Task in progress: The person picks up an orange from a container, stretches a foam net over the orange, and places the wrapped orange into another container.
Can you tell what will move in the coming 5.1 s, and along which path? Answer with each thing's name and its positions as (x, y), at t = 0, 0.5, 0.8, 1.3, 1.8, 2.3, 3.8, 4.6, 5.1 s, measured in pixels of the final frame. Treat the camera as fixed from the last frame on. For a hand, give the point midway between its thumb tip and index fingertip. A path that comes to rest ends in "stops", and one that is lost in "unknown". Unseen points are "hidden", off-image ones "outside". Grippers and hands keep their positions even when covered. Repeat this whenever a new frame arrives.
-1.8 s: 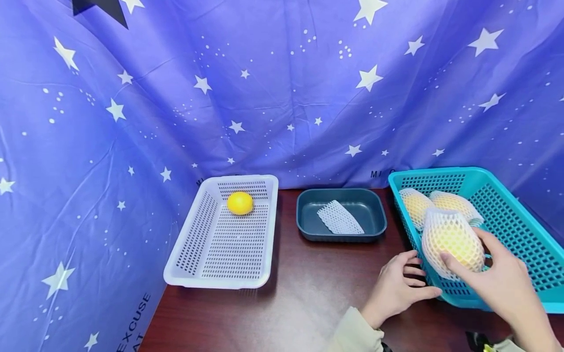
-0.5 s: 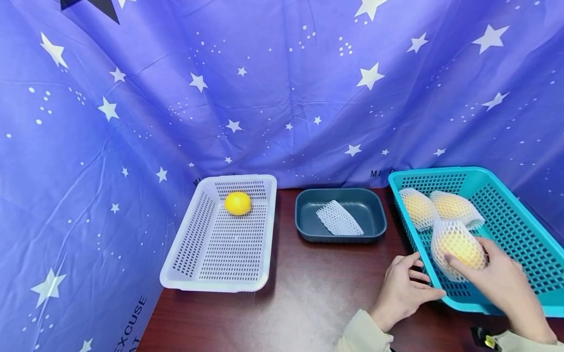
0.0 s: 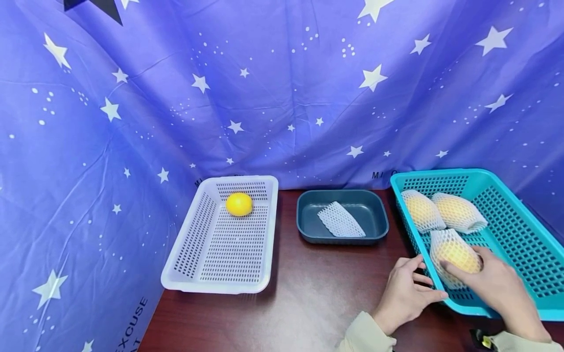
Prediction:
left hand: (443, 273) (442, 273) (442, 273) (442, 272) (432, 268) (408, 263) (331, 246) (298, 210) (271, 193)
right hand: (470, 255) (464, 261) (464, 261) (470, 259) (461, 255) (435, 251) (358, 263) (314, 262) (288, 260)

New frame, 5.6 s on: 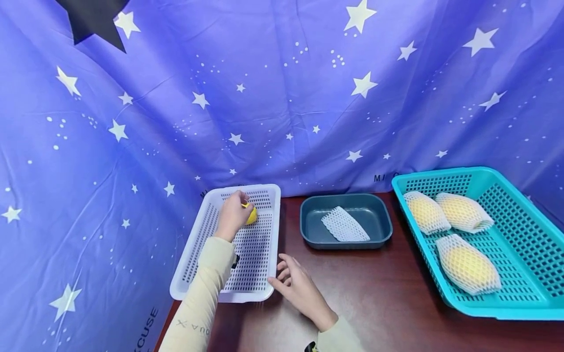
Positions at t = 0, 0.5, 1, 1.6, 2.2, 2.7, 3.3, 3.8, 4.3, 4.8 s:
orange: (246, 213) (245, 213) (246, 212) (243, 217) (242, 218) (249, 211) (258, 218) (268, 233) (276, 247) (293, 254)
left hand: (257, 202) (250, 201) (254, 207) (251, 215) (252, 215) (257, 208) (266, 214) (275, 230) (283, 243) (297, 252)
right hand: (280, 267) (277, 268) (278, 268) (278, 268) (277, 269) (278, 269) (278, 268) (280, 268) (288, 259) (303, 257)

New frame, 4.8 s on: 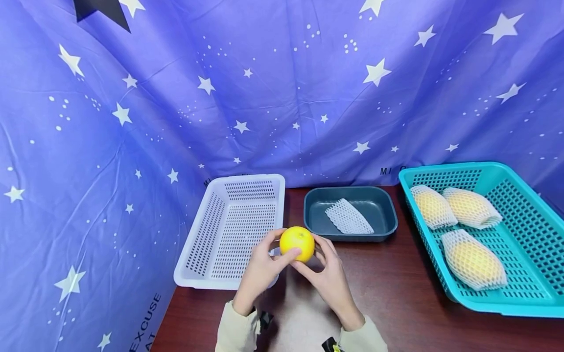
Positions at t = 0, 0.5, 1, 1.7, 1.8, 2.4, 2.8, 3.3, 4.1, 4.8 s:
orange: (297, 244) (314, 253) (329, 267) (337, 276) stops
left hand: (302, 242) (318, 251) (332, 263) (342, 274) stops
right hand: (307, 248) (324, 256) (340, 268) (345, 278) (346, 278) (350, 278) (358, 254) (361, 223) (366, 213) (365, 220)

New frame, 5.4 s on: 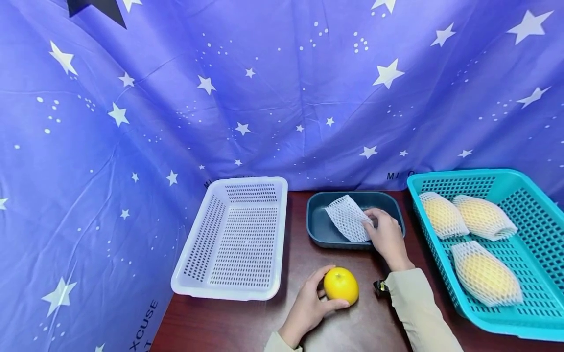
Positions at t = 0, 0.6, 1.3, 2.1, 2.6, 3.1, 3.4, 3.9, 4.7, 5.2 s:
white foam net: (349, 218) (354, 213) (355, 227) (348, 246) (341, 252) (328, 249) (335, 260) (348, 276) (372, 296) (364, 311)
left hand: (350, 285) (351, 285) (350, 284) (351, 283) (350, 274) (343, 273) (355, 283) (347, 282) (350, 287) (345, 283)
right hand: (373, 218) (378, 214) (380, 227) (371, 245) (363, 253) (360, 258) (353, 262) (356, 269) (352, 277) (357, 267)

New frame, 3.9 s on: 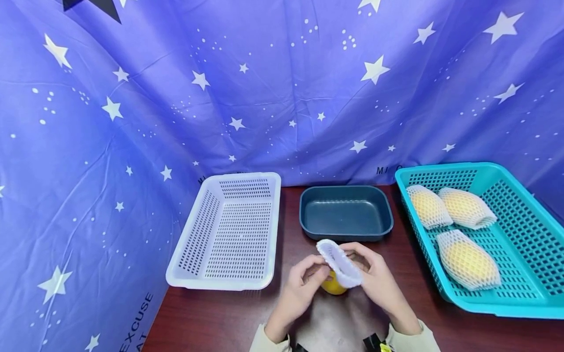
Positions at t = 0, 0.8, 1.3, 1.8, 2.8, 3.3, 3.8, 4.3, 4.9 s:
white foam net: (339, 264) (361, 281) (354, 296) (349, 291) (336, 271) stops
left hand: (338, 269) (341, 274) (336, 270) (338, 268) (329, 259) (328, 261) (327, 262) (327, 265) (319, 261)

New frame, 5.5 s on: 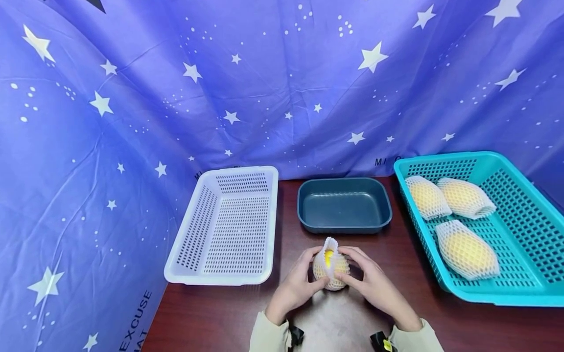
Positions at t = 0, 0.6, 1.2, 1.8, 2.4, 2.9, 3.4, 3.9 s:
orange: (331, 268) (330, 268) (332, 264) (333, 259) (341, 259) (344, 258) (355, 255) (371, 251)
white foam net: (331, 266) (330, 268) (332, 264) (333, 259) (341, 260) (344, 259) (355, 256) (371, 252)
left hand: (333, 265) (331, 270) (331, 265) (332, 257) (332, 256) (340, 257) (351, 253) (366, 251)
right hand: (343, 263) (346, 267) (349, 259) (353, 250) (352, 253) (355, 251) (367, 248) (382, 243)

